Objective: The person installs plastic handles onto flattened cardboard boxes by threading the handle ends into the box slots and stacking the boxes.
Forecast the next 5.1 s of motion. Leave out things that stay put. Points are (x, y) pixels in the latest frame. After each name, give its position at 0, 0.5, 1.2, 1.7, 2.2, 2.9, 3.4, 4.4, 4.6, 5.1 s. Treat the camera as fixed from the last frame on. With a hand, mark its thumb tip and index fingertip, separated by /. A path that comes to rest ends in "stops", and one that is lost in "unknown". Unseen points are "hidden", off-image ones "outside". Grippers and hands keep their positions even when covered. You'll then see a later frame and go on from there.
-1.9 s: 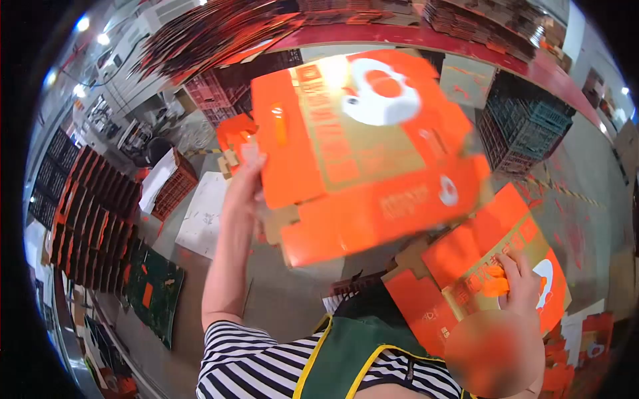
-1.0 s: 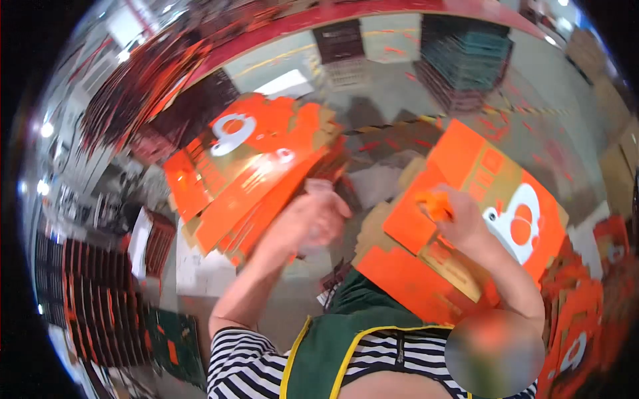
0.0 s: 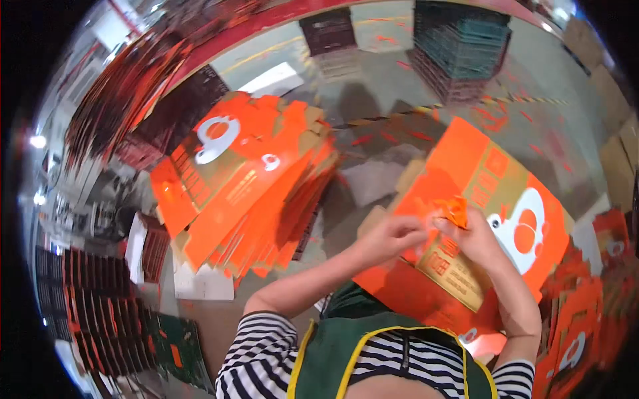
flattened orange duck-print box: (469, 234) (469, 234) (469, 234) (469, 236) (477, 243) (471, 241) (477, 239) (486, 237) (489, 233) (482, 238)
bunch of orange plastic handles: (452, 211) (464, 195) (459, 224) (484, 237) (488, 238) (489, 191) (487, 186) (479, 171) (486, 176) (464, 219)
clear plastic handle backing strips: (414, 229) (413, 189) (436, 206) (431, 150) (463, 155) hidden hidden hidden hidden hidden
left hand: (418, 227)/(419, 238) (421, 188)/(427, 200) (442, 212)/(441, 220) (438, 146)/(431, 152) (469, 153)/(472, 158) (450, 176)/(460, 170) (460, 178)/(468, 163) (455, 172)/(460, 158) (455, 170)/(459, 153) (440, 181)/(452, 174)
right hand: (439, 221)/(433, 214) (456, 202)/(452, 203) (459, 236)/(462, 222) (476, 234)/(480, 229) (479, 235)/(480, 226) (478, 186)/(477, 178) (480, 183)/(478, 173) (478, 172)/(477, 170) (485, 177)/(482, 173) (477, 222)/(466, 201)

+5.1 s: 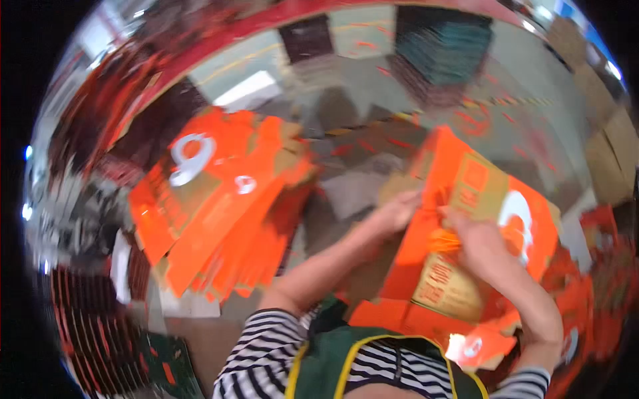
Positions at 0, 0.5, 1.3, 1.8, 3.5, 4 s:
flattened orange duck-print box: (467, 249) (471, 245) (474, 241) (456, 247) (579, 119) (239, 186)
bunch of orange plastic handles: (449, 240) (465, 256) (447, 258) (435, 253) hidden (353, 228)
orange plastic handle: hidden (446, 211) (445, 212) (425, 216) hidden hidden
left hand: (423, 201)/(436, 193) (423, 229)/(433, 230) (413, 235)/(422, 234) (405, 246)/(406, 247) (155, 232)/(197, 188) (97, 304)/(102, 292)
right hand: (463, 243)/(450, 222) (453, 263)/(447, 254) (438, 261)/(434, 248) (424, 255)/(422, 247) (610, 280)/(615, 240) (334, 197)/(328, 202)

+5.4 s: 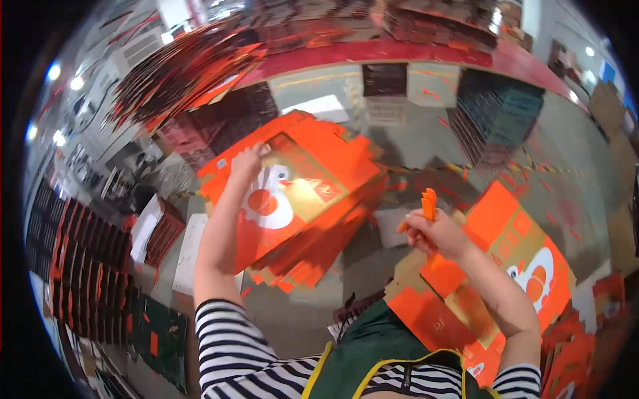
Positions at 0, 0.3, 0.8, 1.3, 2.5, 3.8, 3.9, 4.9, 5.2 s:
bunch of orange plastic handles: (426, 209) (453, 227) (499, 252) (507, 254) (518, 235) (512, 235) (512, 235) (508, 228) (512, 232)
clear plastic handle backing strips: hidden (409, 207) (474, 244) (474, 237) hidden hidden hidden hidden hidden
left hand: (259, 157)/(263, 145) (421, 204)/(422, 226) (487, 243)/(486, 250) (479, 236)/(478, 240) (497, 205)/(499, 211) (491, 222)/(494, 218) (491, 225)/(495, 215) (485, 219)/(491, 214) (493, 219)/(497, 215)
right hand: (410, 218)/(405, 232) (446, 233)/(448, 232) (494, 256)/(491, 253) (500, 258)/(496, 256) (507, 234)/(509, 225) (504, 235)/(505, 226) (503, 235)/(506, 226) (501, 230)/(502, 225) (509, 235)/(510, 231)

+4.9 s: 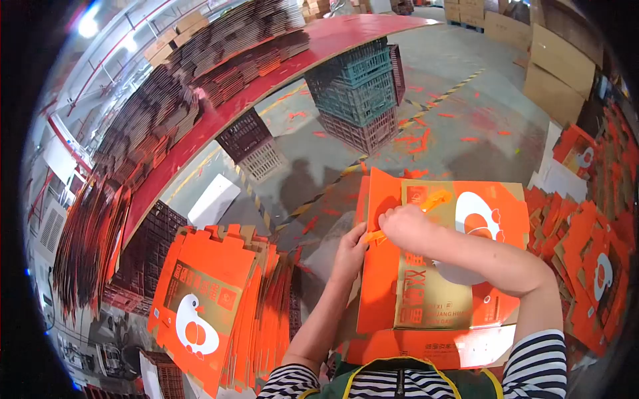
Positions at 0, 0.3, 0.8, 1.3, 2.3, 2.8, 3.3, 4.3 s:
flattened orange duck-print box: (439, 264) (440, 263) (444, 267) (438, 270) (441, 267) (440, 265) (441, 267) (324, 202)
bunch of orange plastic handles: (401, 221) (408, 223) (416, 265) (415, 280) (405, 280) (401, 287) (403, 277) (443, 265)
orange plastic handle: hidden hidden (396, 240) (384, 250) (397, 248) (394, 252) (393, 249) (244, 272)
left hand: (370, 233)/(375, 222) (373, 232)/(379, 221) (374, 246)/(385, 248) (368, 287)/(374, 285) (377, 293)/(382, 287) (379, 300)/(382, 286) (377, 301)/(380, 283) (270, 301)/(278, 284)
right hand: (395, 229)/(393, 224) (406, 229)/(406, 224) (419, 271)/(405, 253) (411, 294)/(400, 289) (398, 288)/(397, 282) (393, 292)/(393, 285) (400, 289)/(392, 279) (419, 259)/(427, 237)

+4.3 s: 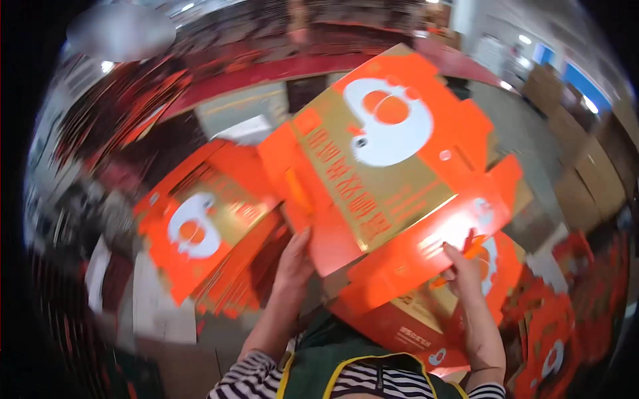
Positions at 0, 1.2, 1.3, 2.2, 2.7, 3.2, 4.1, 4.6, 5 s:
flattened orange duck-print box: (384, 175) (214, 227) (215, 226) (227, 198) stops
bunch of orange plastic handles: (461, 259) (263, 200) (267, 194) (465, 270) (463, 270) (463, 269) (451, 264) (448, 257) (452, 255)
left hand: (305, 229)/(317, 219) (282, 283)/(292, 281) (277, 276)/(287, 275) (373, 238)/(375, 225) (352, 211)/(350, 207) (368, 227)/(370, 225) (346, 251)/(343, 246) (308, 260)/(310, 254) (304, 237)/(308, 235)
right hand: (449, 245)/(456, 235) (258, 223)/(252, 218) (267, 219)/(263, 215) (467, 263)/(469, 254) (466, 261)/(467, 256) (466, 259)/(468, 253) (447, 262)/(458, 249) (451, 251)/(453, 243) (449, 252)/(455, 241)

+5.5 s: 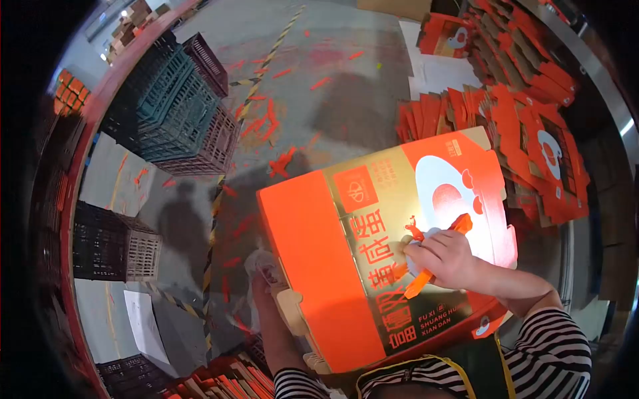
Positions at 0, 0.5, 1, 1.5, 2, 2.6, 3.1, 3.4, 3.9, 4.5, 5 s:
bunch of orange plastic handles: (431, 264) (439, 266) (462, 291) (477, 302) (465, 305) (406, 311) (416, 320) (437, 296) (432, 307) (438, 305) hidden
bunch of translucent white plastic strips: (265, 271) (218, 324) (370, 394) (393, 350) (375, 337) (398, 328) (405, 346) hidden hidden hidden hidden
left hand: (239, 286)/(247, 285) (196, 323)/(210, 311) (317, 396)/(371, 389) (364, 339)/(394, 342) (343, 331)/(361, 326) (381, 329)/(380, 294) (388, 340)/(396, 315) unknown
right hand: (423, 263)/(411, 246) (429, 269)/(420, 257) (451, 288)/(448, 283) (474, 312)/(458, 307) (455, 336)/(433, 323) (409, 326)/(399, 304) (421, 335)/(407, 319) (429, 307)/(415, 301) (422, 313)/(412, 308) (423, 312)/(411, 309) (402, 298)/(390, 288)

